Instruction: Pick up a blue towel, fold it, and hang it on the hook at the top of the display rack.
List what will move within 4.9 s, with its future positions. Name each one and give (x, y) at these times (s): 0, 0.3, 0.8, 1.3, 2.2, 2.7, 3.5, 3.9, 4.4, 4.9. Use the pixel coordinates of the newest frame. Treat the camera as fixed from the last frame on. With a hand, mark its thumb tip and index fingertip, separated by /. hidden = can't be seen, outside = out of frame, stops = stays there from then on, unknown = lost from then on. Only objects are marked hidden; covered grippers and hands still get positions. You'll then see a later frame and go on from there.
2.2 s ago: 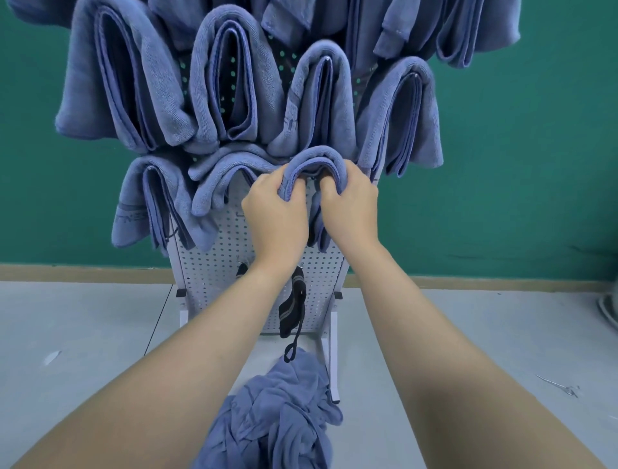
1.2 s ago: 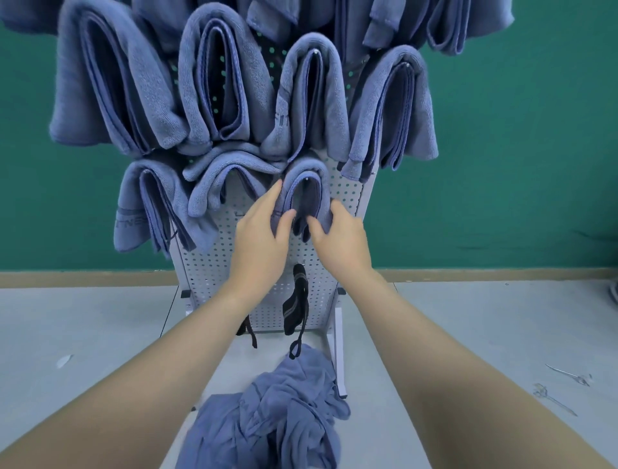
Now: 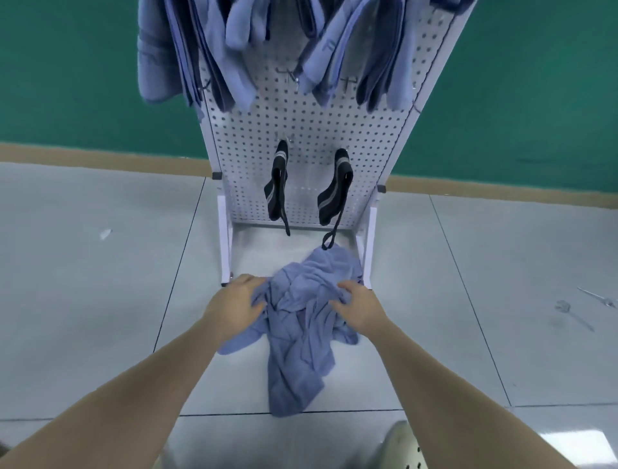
blue towel: (301, 300) (311, 294) (317, 272) (306, 243) (327, 181) (316, 210) (307, 209) (315, 201) (317, 181) (253, 208)
left hand: (261, 305)/(265, 281) (310, 297)/(304, 297) (311, 233)/(308, 248) (361, 150)/(346, 170) (268, 14)/(288, 31) (338, 103)/(334, 79) (283, 45)/(290, 62) outside/(287, 35) (320, 101)/(332, 121) (278, 109)/(314, 108)
right hand: (332, 303)/(338, 288) (329, 301)/(328, 301) (327, 245)/(337, 256) (363, 168)/(367, 190) (391, 30)/(395, 106) (348, 7)/(348, 70) (299, 84)/(309, 80) (304, 65)/(345, 103) (323, 27)/(322, 52) (274, 136)/(290, 150)

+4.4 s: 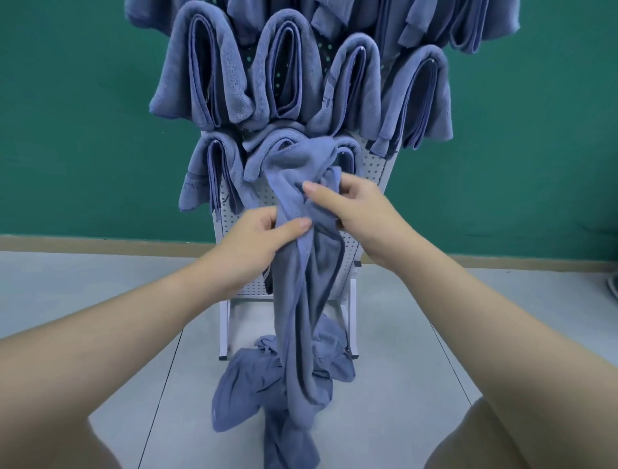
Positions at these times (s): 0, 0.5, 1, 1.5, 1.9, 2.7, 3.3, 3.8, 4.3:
blue towel: (306, 266) (264, 285) (314, 267) (270, 286) (301, 303) (299, 294) (292, 282) (306, 276) (290, 287)
left hand: (306, 221)/(313, 230) (281, 224)/(302, 223) (320, 245)/(312, 211) (290, 209)/(287, 193) (279, 225)/(290, 216) (275, 237)/(283, 235) (241, 222)/(238, 236) (229, 220)/(242, 228) (277, 233)/(296, 219)
right hand: (306, 188)/(306, 194) (279, 240)/(287, 246) (314, 199)/(310, 212) (305, 244)/(300, 244) (309, 238)/(299, 245) (335, 232)/(324, 232) (356, 198)/(348, 228) (375, 201)/(355, 208) (307, 235)/(303, 242)

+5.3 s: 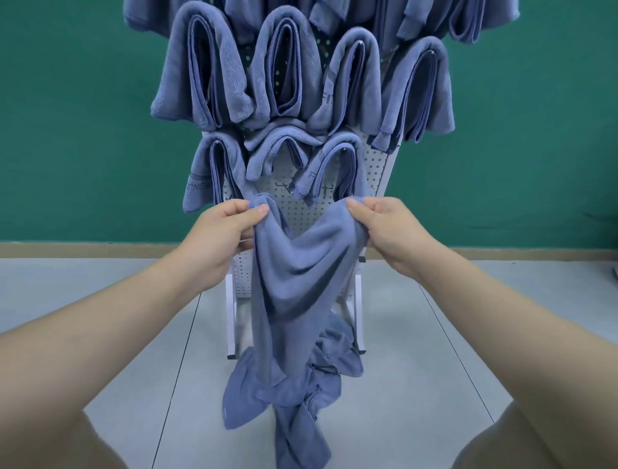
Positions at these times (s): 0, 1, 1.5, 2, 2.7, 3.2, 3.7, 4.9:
blue towel: (297, 276) (303, 267) (301, 271) (303, 259) (297, 243) (302, 244) (300, 235) (301, 243)
left hand: (266, 209)/(264, 214) (222, 194)/(236, 203) (233, 201)/(230, 214) (229, 197)/(239, 201) (208, 181)/(220, 183) (208, 177)/(212, 168) (210, 173)/(211, 168) (211, 178)/(192, 169)
right hand: (343, 198)/(341, 226) (383, 195)/(381, 214) (378, 215)/(372, 217) (383, 203)/(378, 209) (393, 191)/(385, 203) (404, 181)/(394, 181) (404, 187)/(401, 180) (408, 179)/(399, 187)

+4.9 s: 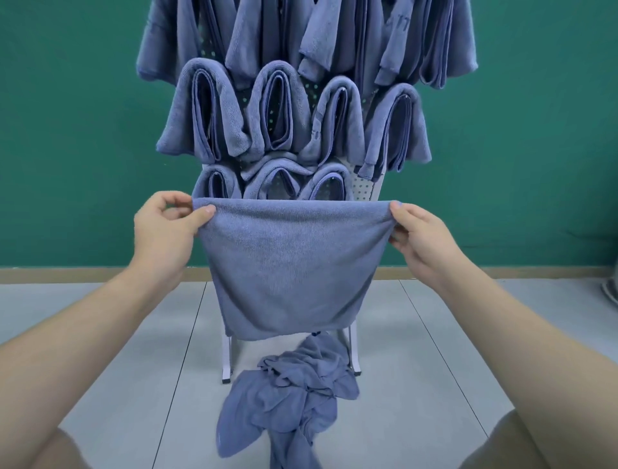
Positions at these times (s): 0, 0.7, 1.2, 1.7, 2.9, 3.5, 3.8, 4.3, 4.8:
blue towel: (293, 266) (284, 301) (275, 332) (296, 304) (303, 276) (305, 278) (313, 285) (277, 291) (269, 297)
left hand: (210, 207)/(193, 200) (218, 238)/(205, 248) (281, 254)/(267, 262) (291, 251)/(291, 252) (263, 247)/(253, 251) (274, 256)/(254, 267) (282, 266)/(245, 275) (268, 248)/(271, 252) (256, 247)/(254, 261)
right hand: (390, 206)/(382, 213) (364, 254)/(370, 260) (294, 258)/(298, 270) (300, 236)/(297, 248) (330, 208)/(333, 232) (347, 211)/(347, 231) (347, 216)/(347, 237) (316, 215)/(309, 239) (299, 243)/(293, 248)

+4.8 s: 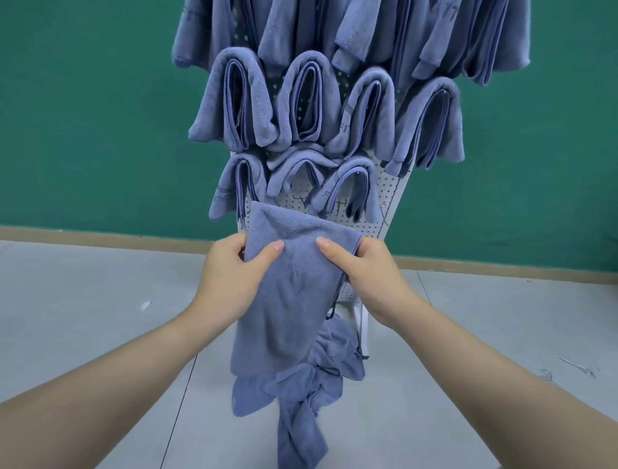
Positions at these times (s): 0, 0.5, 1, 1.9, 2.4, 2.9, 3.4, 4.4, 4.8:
blue towel: (287, 290) (300, 284) (304, 295) (308, 286) (307, 291) (317, 283) (332, 263) (406, 236) (386, 252)
left hand: (278, 242)/(275, 255) (291, 232)/(287, 234) (302, 242)/(286, 258) (303, 241)/(316, 250) (311, 249)/(301, 235) (325, 265)/(329, 252) (346, 268)/(340, 255) (361, 303)/(351, 299) (359, 304)/(354, 277)
right hand: (319, 241)/(313, 245) (319, 238)/(348, 264) (321, 236)/(350, 262) (321, 240)/(331, 266) (309, 241)/(318, 267) (331, 213)/(315, 217) (338, 196)/(329, 202) (480, 157)/(463, 174) (427, 188)/(415, 203)

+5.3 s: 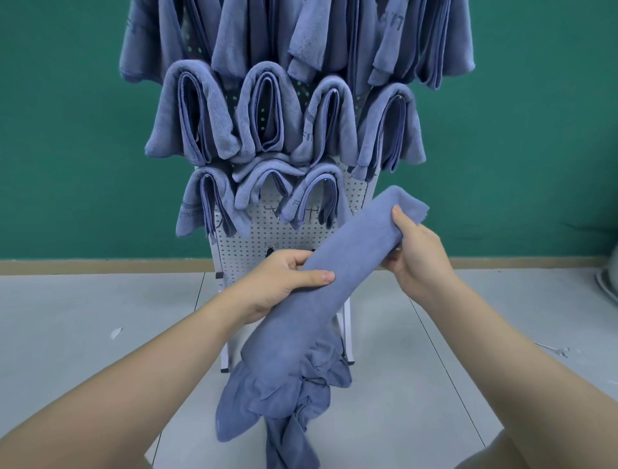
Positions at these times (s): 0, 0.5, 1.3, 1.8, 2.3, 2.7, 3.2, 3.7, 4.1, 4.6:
blue towel: (330, 276) (294, 262) (329, 244) (387, 206) (395, 163) (379, 174) (376, 179) (370, 188) (366, 198) (366, 198)
left hand: (336, 284)/(337, 271) (298, 247)/(313, 243) (315, 246)/(316, 222) (375, 216)/(377, 184) (371, 160)/(384, 151) (356, 180)/(372, 173) (355, 181)/(366, 179) (347, 215)/(360, 196) (328, 264)/(326, 243) (273, 380)/(274, 362)
right hand: (393, 210)/(381, 218) (354, 248)/(358, 216) (352, 235)/(343, 204) (391, 205)/(380, 184) (403, 166)/(386, 147) (382, 174)/(379, 160) (380, 185)/(377, 184) (365, 210)/(373, 221) (356, 245)/(357, 248) (318, 346)/(317, 341)

